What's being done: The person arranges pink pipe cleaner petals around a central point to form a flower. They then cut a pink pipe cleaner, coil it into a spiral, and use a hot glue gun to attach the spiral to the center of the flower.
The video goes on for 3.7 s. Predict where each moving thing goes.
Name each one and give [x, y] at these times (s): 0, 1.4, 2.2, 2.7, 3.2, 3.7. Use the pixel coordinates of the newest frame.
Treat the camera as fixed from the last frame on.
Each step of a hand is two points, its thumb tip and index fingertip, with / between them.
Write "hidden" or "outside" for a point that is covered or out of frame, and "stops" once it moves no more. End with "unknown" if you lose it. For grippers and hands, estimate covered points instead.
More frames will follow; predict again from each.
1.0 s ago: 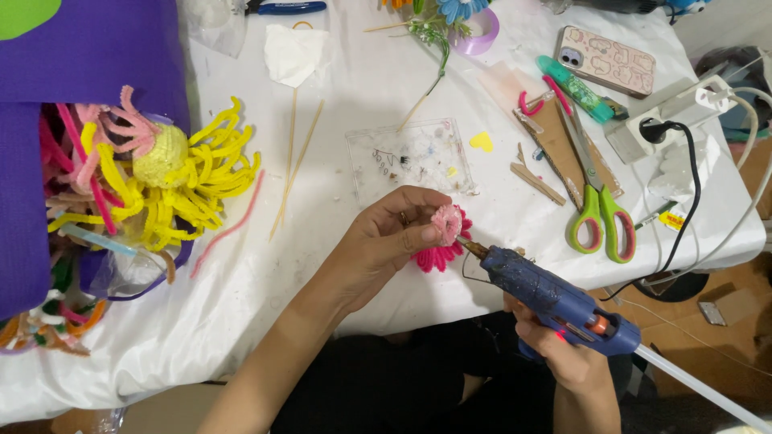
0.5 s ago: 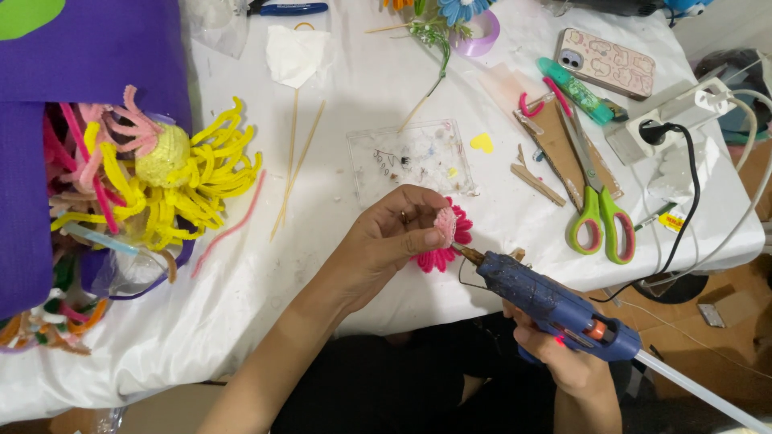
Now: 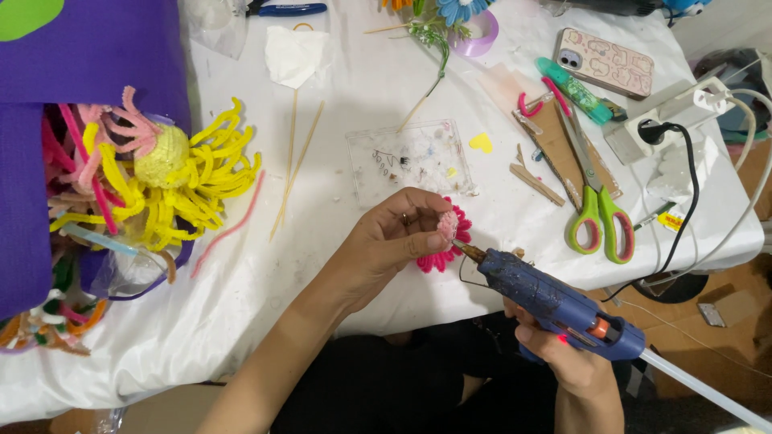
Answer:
blue hot glue gun: [552, 303] [571, 295] [547, 317] [630, 287] [503, 172] [492, 169]
light pink pipe cleaner spiral: [448, 227] [457, 237] [444, 218] [440, 215] [432, 224] hidden
left hand: [444, 239]/[447, 212] [447, 248]/[459, 215] [436, 231]/[443, 198] [436, 228]/[433, 195] [437, 233]/[438, 196] [434, 225]/[448, 205]
right hand: [520, 327]/[529, 324] [536, 321]/[542, 317] [522, 337]/[518, 299] [590, 311]/[585, 247] [508, 197]/[521, 189] [535, 205]/[547, 185]

